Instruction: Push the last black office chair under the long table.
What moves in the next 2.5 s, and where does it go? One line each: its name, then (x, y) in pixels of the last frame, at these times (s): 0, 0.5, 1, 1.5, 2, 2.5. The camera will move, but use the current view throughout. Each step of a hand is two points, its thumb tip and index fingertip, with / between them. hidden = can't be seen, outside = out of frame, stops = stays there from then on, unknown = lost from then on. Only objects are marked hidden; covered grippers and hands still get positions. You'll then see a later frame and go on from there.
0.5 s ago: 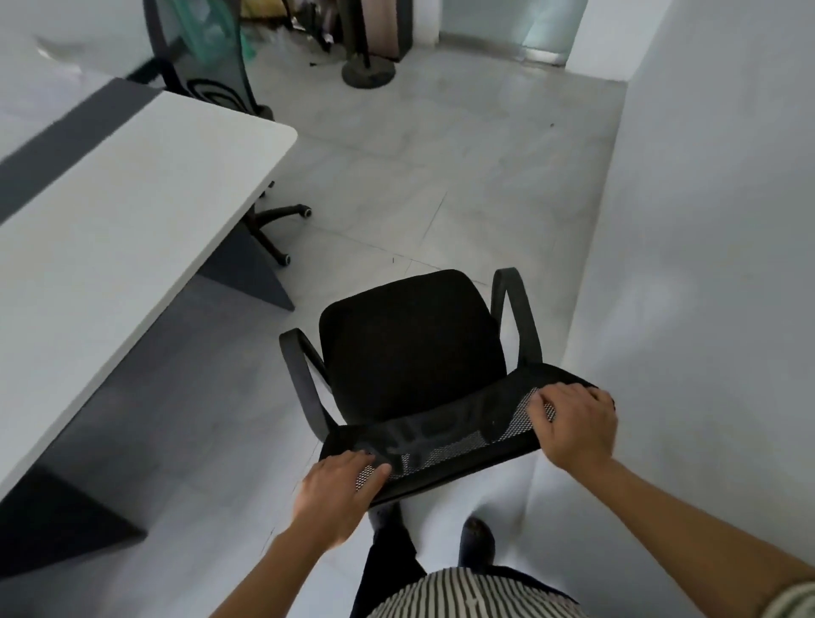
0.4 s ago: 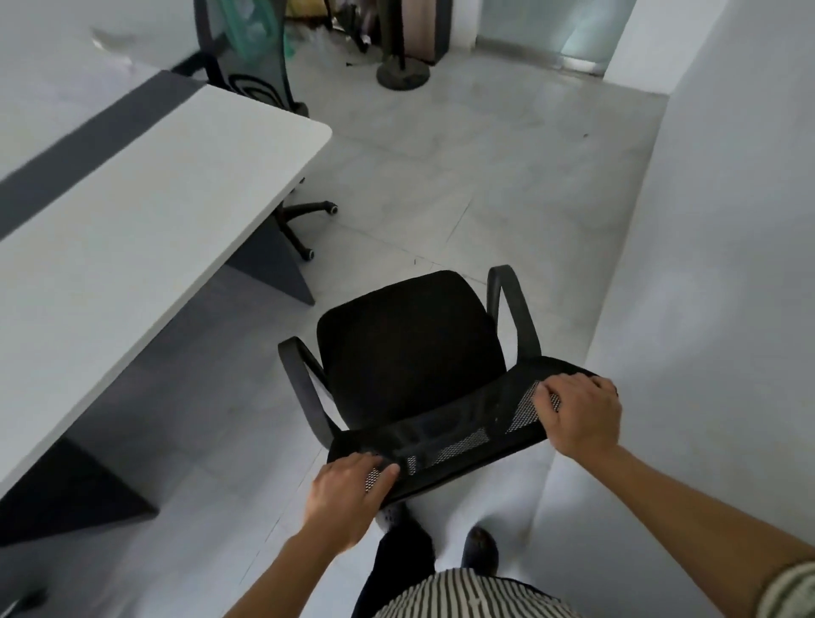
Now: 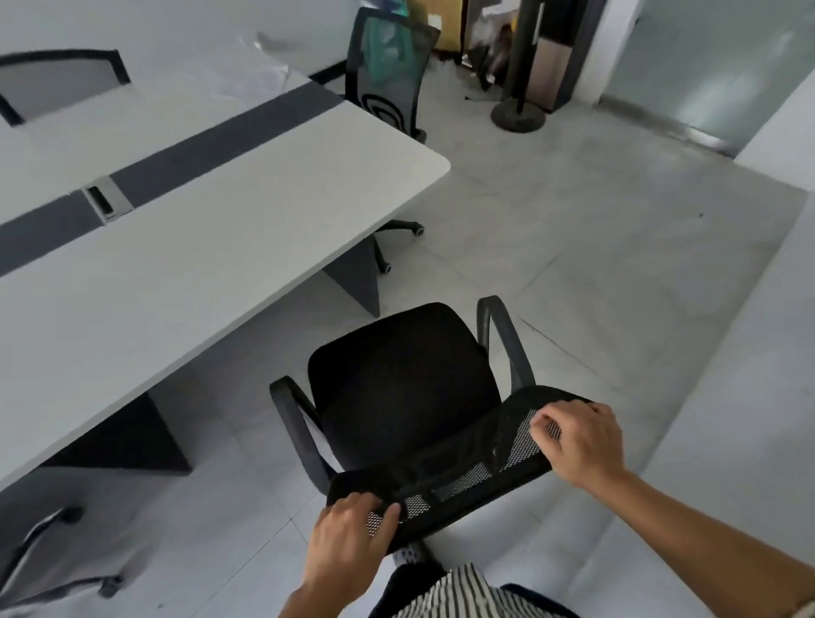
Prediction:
black mesh-back office chair: (420, 420) (363, 397) (306, 385) (241, 365) (235, 320) (233, 313)
left hand: (397, 501)/(389, 506) (346, 486)/(345, 504) (313, 451)/(323, 474) (201, 414)/(211, 446) (165, 357)/(166, 384) (154, 356)/(158, 381)
right hand: (537, 420)/(543, 430) (465, 343)/(474, 351) (388, 298)/(398, 306) (328, 291)/(338, 299) (307, 265)/(314, 275) (293, 262)/(301, 274)

